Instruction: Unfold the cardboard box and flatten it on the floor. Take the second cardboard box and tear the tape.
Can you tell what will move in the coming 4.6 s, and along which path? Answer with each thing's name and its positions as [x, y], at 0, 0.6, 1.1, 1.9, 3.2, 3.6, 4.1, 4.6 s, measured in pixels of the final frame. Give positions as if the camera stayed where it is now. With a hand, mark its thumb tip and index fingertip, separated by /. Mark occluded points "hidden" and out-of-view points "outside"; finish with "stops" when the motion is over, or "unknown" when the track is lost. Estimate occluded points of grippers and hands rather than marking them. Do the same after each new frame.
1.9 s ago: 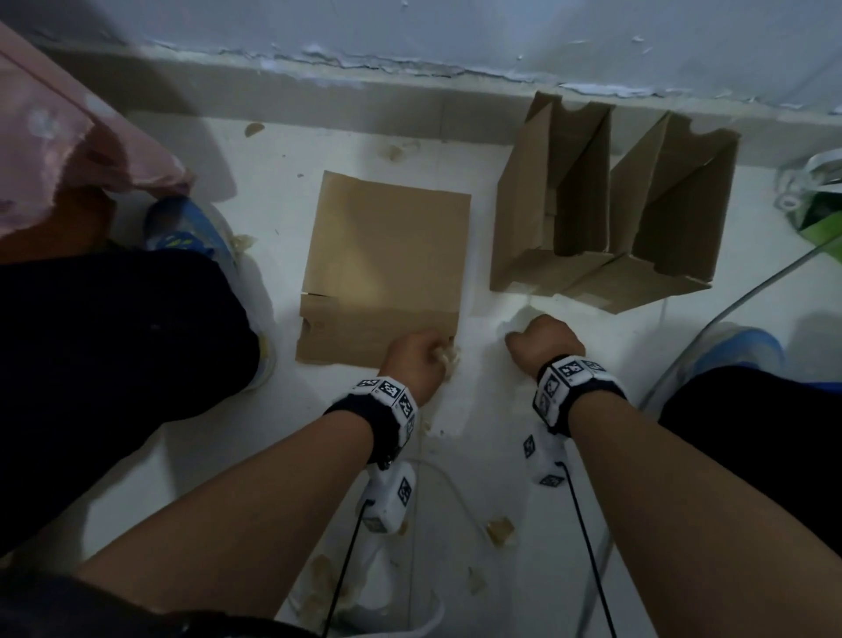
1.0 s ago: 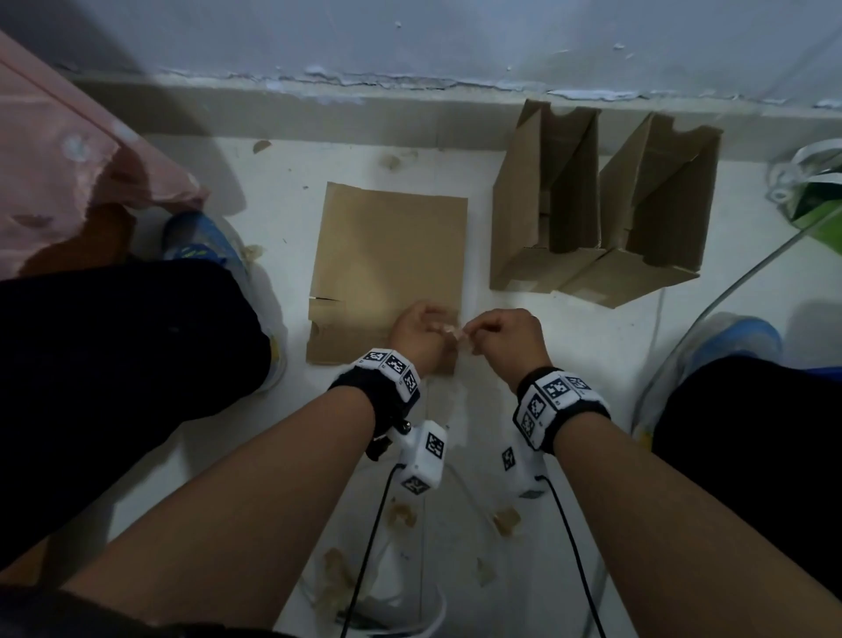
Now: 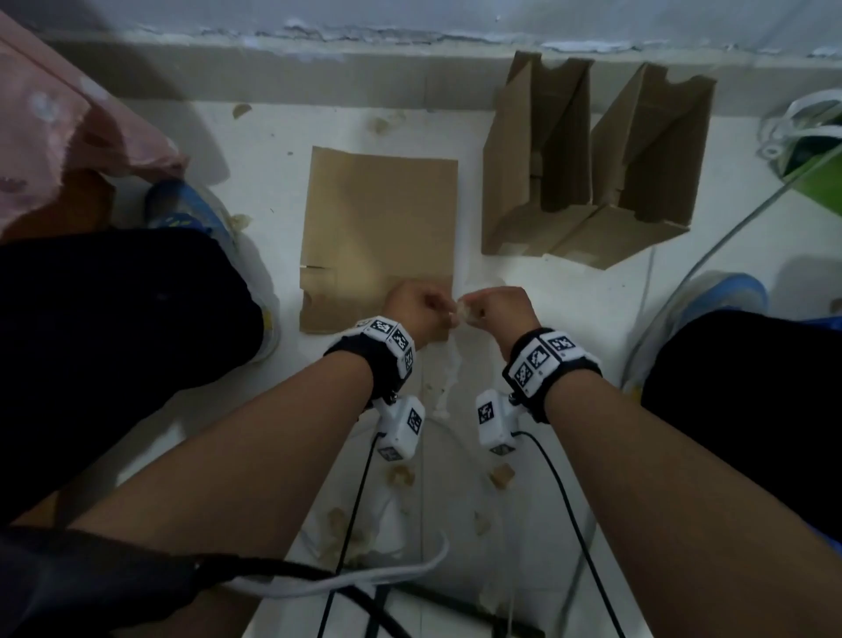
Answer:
crumpled clear tape strip: [460, 314] [484, 354] hidden hidden hidden hidden hidden hidden
open brown cardboard box: [537, 162] [537, 162] [537, 162] [530, 159] outside outside outside outside
left hand: [454, 319]/[456, 312] [439, 320]/[445, 316] [481, 403]/[480, 394] [521, 164]/[522, 165] unknown
right hand: [474, 306]/[468, 300] [490, 331]/[510, 353] [472, 425]/[479, 398] [545, 222]/[543, 212] unknown

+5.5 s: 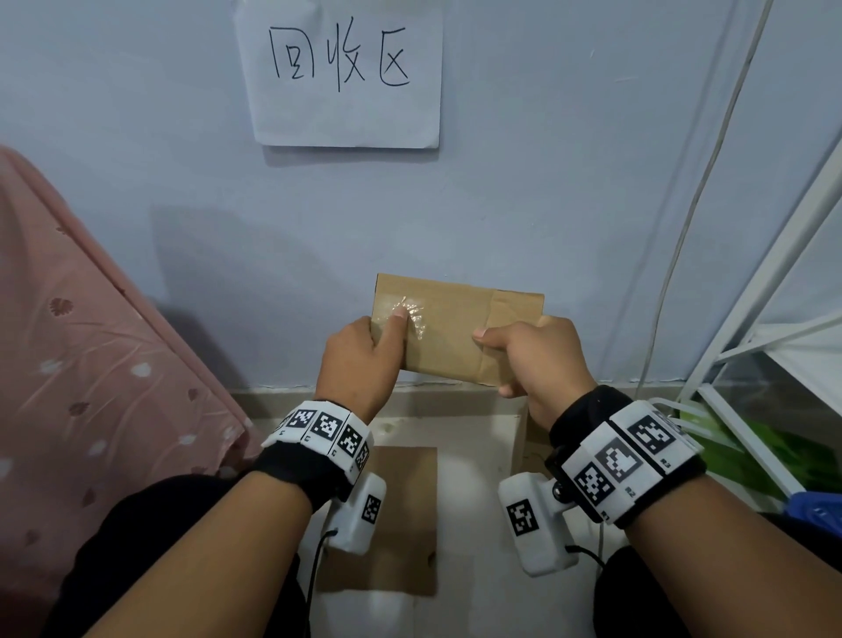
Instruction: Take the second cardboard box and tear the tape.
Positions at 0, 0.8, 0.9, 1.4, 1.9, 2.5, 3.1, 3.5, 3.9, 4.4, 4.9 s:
open brown cardboard box: [457, 330] [455, 340] [455, 340] [450, 347] [457, 339] [461, 346] [467, 346] [461, 346] [477, 351] [479, 345] [486, 348]
clear packing tape strip: [407, 313] [412, 330] [412, 330] hidden hidden hidden [410, 337] [405, 338] [422, 351] [418, 340] [424, 348]
left hand: [400, 304]/[387, 350] [416, 336]/[394, 345] [415, 333]/[393, 345] [408, 328]/[386, 350] [417, 316]/[400, 338] [423, 316]/[402, 332] [417, 342]/[402, 334] [427, 341]/[392, 337] [426, 362]/[403, 352] [446, 349]/[415, 346] [412, 344]/[423, 352]
right hand: [477, 330]/[494, 333] [482, 341]/[510, 355] [480, 343]/[508, 351] [476, 348]/[506, 364] [477, 346]/[498, 359] [483, 344]/[501, 349] [487, 345]/[512, 353] [481, 341]/[507, 345] [499, 346]/[515, 339] [501, 336]/[525, 336] [509, 341]/[526, 337]

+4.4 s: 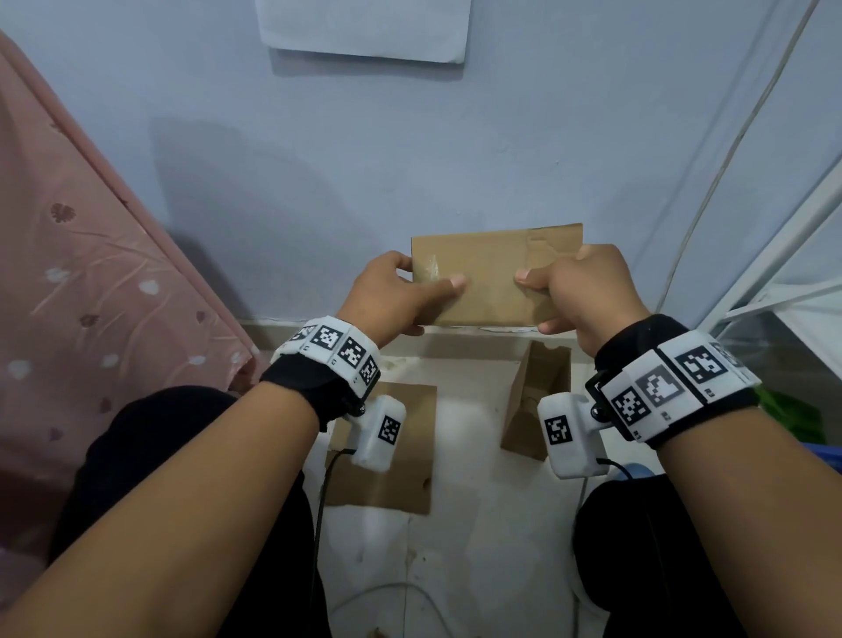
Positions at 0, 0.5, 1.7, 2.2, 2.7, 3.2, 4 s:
clear packing tape strip: [433, 268] [438, 278] [434, 279] [431, 273] [419, 261] [409, 255] [414, 250]
left hand: [461, 279]/[428, 276] [426, 273]/[436, 283] [416, 255]/[390, 290] [428, 247]/[415, 280] [448, 269]/[418, 278] [448, 264]/[411, 263] [438, 269]/[418, 264]

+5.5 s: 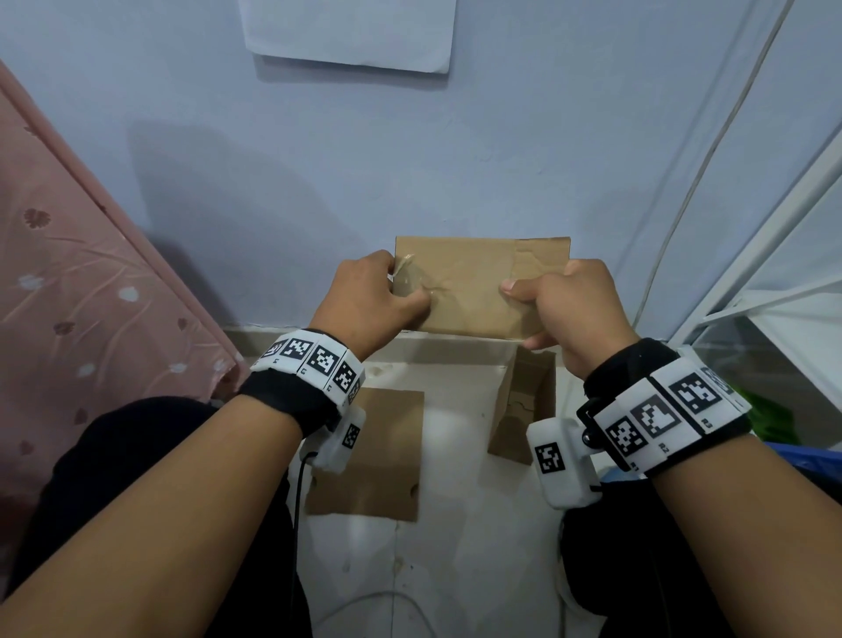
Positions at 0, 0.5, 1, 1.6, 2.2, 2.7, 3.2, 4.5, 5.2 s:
open brown cardboard box: [480, 287] [485, 279] [486, 271] [480, 261] [478, 275] [488, 269] [478, 275] [427, 285] [433, 283]
clear packing tape strip: [404, 266] [412, 268] [406, 253] [399, 234] [409, 257] [413, 259] [403, 243] [402, 280] [390, 283]
left hand: [423, 279]/[407, 290] [442, 289]/[423, 213] [417, 247]/[387, 183] [409, 235]/[419, 230] [396, 243]/[392, 255] [374, 244]/[380, 251] [366, 233]/[376, 231] [383, 241]/[377, 263] [394, 277]/[385, 288]
right hand: [505, 283]/[530, 289] [513, 273]/[519, 273] [515, 266]/[523, 271] [505, 260]/[527, 270] [502, 268]/[527, 286] [514, 267]/[540, 275] [509, 281]/[522, 274] [422, 361]/[466, 264] [448, 350]/[475, 254]

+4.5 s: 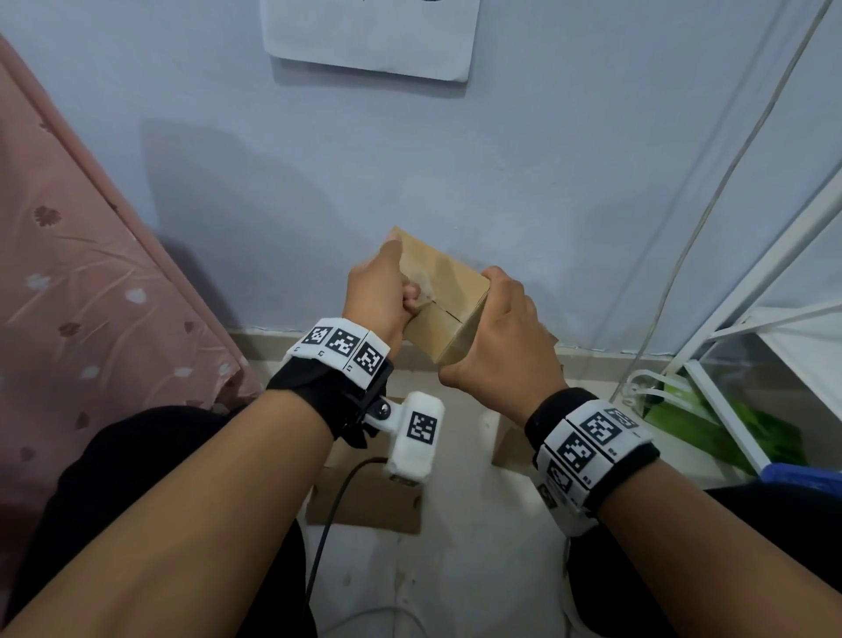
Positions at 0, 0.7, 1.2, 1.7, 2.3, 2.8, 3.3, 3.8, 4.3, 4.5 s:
open brown cardboard box: [445, 296] [450, 293] [458, 290] [474, 285] [488, 319] [491, 339] [487, 346] [466, 320] [477, 302] [470, 286]
clear packing tape strip: [420, 289] [406, 292] [431, 304] [453, 306] [469, 341] [470, 352] [460, 334] [430, 309] [442, 310] [449, 314]
left hand: [401, 250]/[395, 272] [409, 285]/[400, 297] [429, 297]/[436, 302] [452, 297]/[452, 315] [471, 327]/[476, 346] [466, 336]/[462, 359] [473, 340]/[459, 364] [451, 319]/[431, 341] [463, 327]/[434, 348] [490, 303]/[431, 359]
right hand: [438, 373]/[485, 275] [465, 363]/[495, 265] [492, 312]/[540, 245] [506, 292]/[552, 263] [537, 313]/[565, 296] [534, 340]/[562, 333] [534, 353]/[556, 348] [525, 342]/[542, 327] [541, 327]/[566, 314] [534, 318]/[556, 300]

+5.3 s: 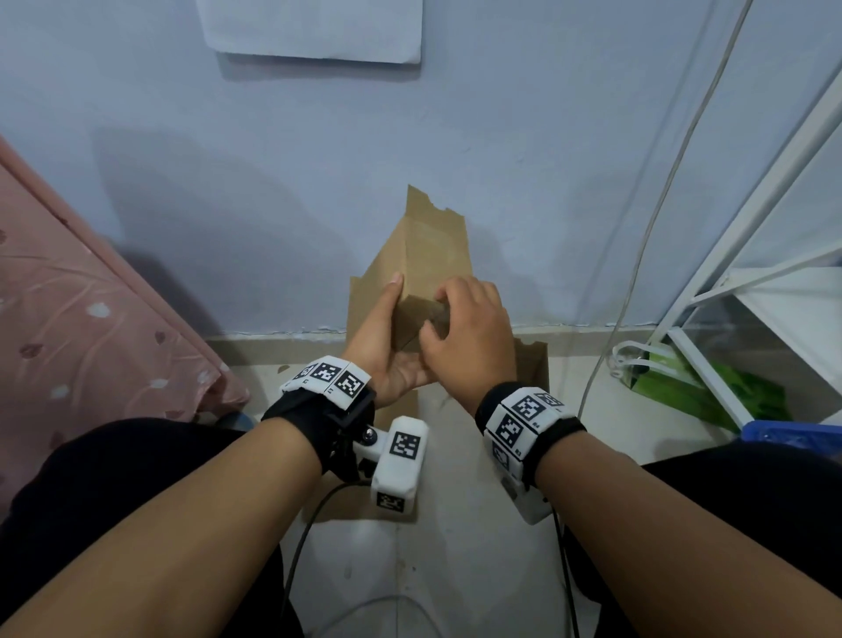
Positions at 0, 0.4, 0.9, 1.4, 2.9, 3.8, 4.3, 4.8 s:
open brown cardboard box: [412, 272] [396, 272] [371, 258] [353, 228] [353, 236] [298, 244] [371, 396] [371, 396]
clear packing tape strip: [439, 313] [443, 310] [448, 307] [460, 286] [413, 323] [399, 337] stops
left hand: [406, 277]/[441, 307] [408, 275]/[438, 301] [400, 271]/[423, 288] [404, 271]/[416, 288] [373, 250]/[372, 281] [336, 270]/[345, 283] [352, 304]/[360, 307] [349, 284]/[358, 299]
right hand: [428, 326]/[435, 307] [443, 325]/[442, 306] [429, 314]/[449, 309] [453, 288]/[449, 287] [429, 342]/[446, 335] [429, 356]/[435, 352] [440, 350]/[443, 360] [434, 365]/[424, 377]

